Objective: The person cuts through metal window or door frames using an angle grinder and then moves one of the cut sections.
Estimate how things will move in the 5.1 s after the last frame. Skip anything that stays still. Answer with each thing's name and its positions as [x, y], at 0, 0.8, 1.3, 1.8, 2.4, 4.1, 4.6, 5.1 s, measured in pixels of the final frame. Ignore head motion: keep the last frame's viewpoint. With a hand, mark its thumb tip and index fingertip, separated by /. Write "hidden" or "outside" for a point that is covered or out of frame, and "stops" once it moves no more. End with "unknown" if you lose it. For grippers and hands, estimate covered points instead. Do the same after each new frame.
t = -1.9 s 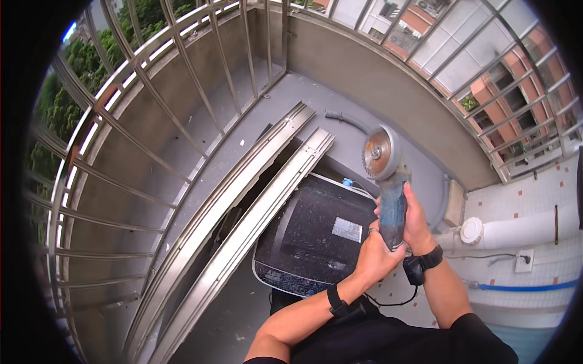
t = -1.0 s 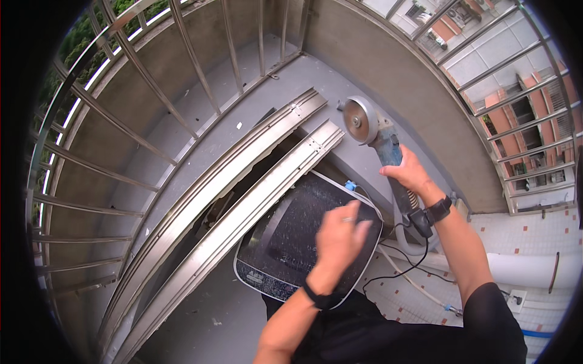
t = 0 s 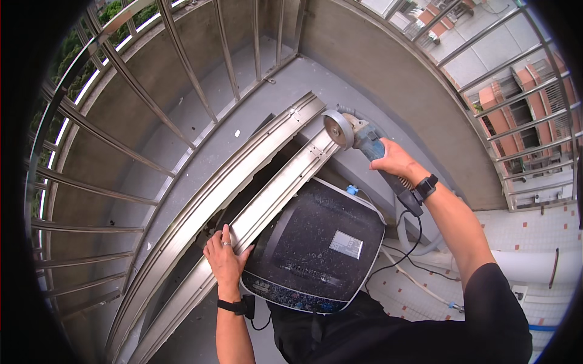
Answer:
blue-grey angle grinder: [369, 143] [384, 134] [387, 134] [393, 139] [394, 145] [358, 146] stops
left hand: [249, 250]/[225, 226] [247, 250]/[224, 227] [247, 251]/[223, 228] [235, 262]/[215, 237] [191, 243]/[175, 214] unknown
right hand: [371, 166]/[376, 150] [385, 157]/[390, 144] [387, 158]/[392, 144] [392, 161]/[397, 149] [395, 169]/[398, 156] [366, 169]/[369, 155] stops

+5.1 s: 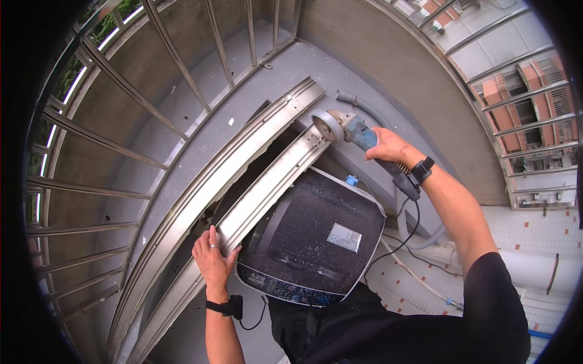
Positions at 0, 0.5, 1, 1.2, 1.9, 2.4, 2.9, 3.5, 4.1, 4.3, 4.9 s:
blue-grey angle grinder: [359, 133] [359, 132] [358, 132] [358, 132] [393, 131] [377, 133] [376, 134] [367, 133] stops
right hand: [367, 156]/[371, 142] [366, 156]/[370, 141] [366, 156]/[370, 140] [367, 156]/[370, 139] [383, 160]/[398, 138] [383, 159]/[387, 137] [381, 158]/[386, 138] [373, 157]/[378, 135] stops

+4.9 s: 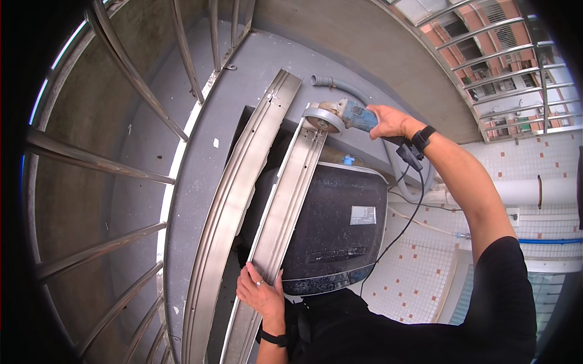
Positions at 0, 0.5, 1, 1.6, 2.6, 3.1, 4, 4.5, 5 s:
blue-grey angle grinder: [357, 116] [357, 116] [360, 113] [365, 109] [361, 115] [359, 118] [362, 117] [367, 106] [373, 101]

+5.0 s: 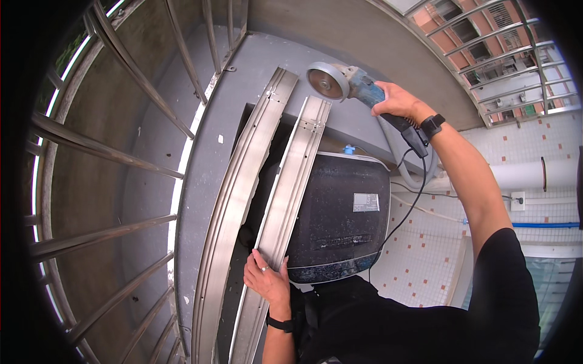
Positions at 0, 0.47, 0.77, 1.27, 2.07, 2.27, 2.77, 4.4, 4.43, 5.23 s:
blue-grey angle grinder: [365, 89] [342, 87] [325, 84] [318, 79] [315, 78] [315, 79] [316, 79] [314, 77] stops
left hand: [284, 261]/[253, 249] [286, 261]/[254, 250] [249, 263]/[213, 259] [236, 267]/[203, 252] stops
right hand: [373, 112]/[372, 88] [350, 109]/[350, 86] [337, 103]/[335, 83] [331, 98]/[329, 81] [328, 96]/[327, 79] [329, 96]/[328, 79] [329, 97]/[328, 80] [327, 95]/[325, 77] stops

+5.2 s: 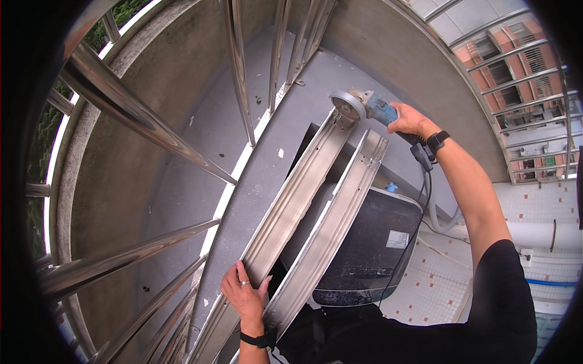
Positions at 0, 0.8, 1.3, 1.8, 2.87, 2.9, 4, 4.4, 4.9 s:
blue-grey angle grinder: [379, 109] [379, 111] [377, 110] [378, 111] [378, 112] [378, 112] [427, 127] [457, 197] [450, 234]
left hand: [266, 281]/[239, 261] [266, 281]/[239, 261] [266, 281]/[239, 261] [267, 282]/[239, 261] [267, 281]/[239, 261] [267, 281]/[239, 261] [260, 278]/[235, 259] [339, 281]/[325, 261] [445, 272]/[430, 256]
right hand: [390, 130]/[389, 111] [390, 132]/[389, 113] [389, 131]/[388, 113] [389, 131]/[387, 112] [388, 132]/[387, 111] [389, 132]/[387, 112] [426, 150]/[429, 134] [461, 200]/[449, 206] [456, 238]/[440, 241]

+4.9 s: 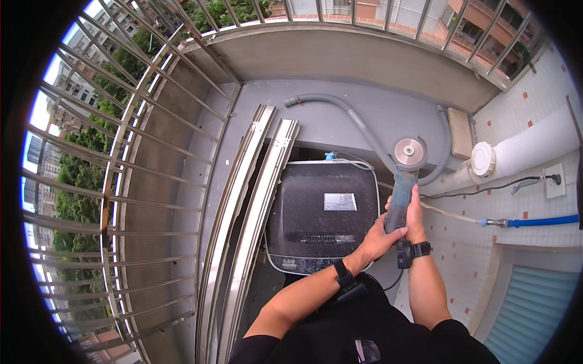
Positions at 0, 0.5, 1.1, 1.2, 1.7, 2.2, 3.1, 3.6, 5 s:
blue-grey angle grinder: [404, 182] [407, 192] [378, 207] [371, 203] [334, 183] [267, 155] [266, 136] [266, 135] [269, 131]
left hand: [405, 230]/[390, 214] [409, 243]/[395, 224] [380, 262]/[371, 240] [374, 258]/[365, 238] [343, 240]/[336, 221] [273, 197]/[278, 191] [239, 250]/[220, 237] stops
right hand: [417, 184]/[394, 194] [422, 195]/[395, 203] [398, 201]/[367, 207] [390, 196]/[360, 205] [353, 171]/[327, 189] [270, 168]/[271, 174] [261, 145]/[267, 150] [261, 145]/[267, 150] [264, 143]/[273, 144]

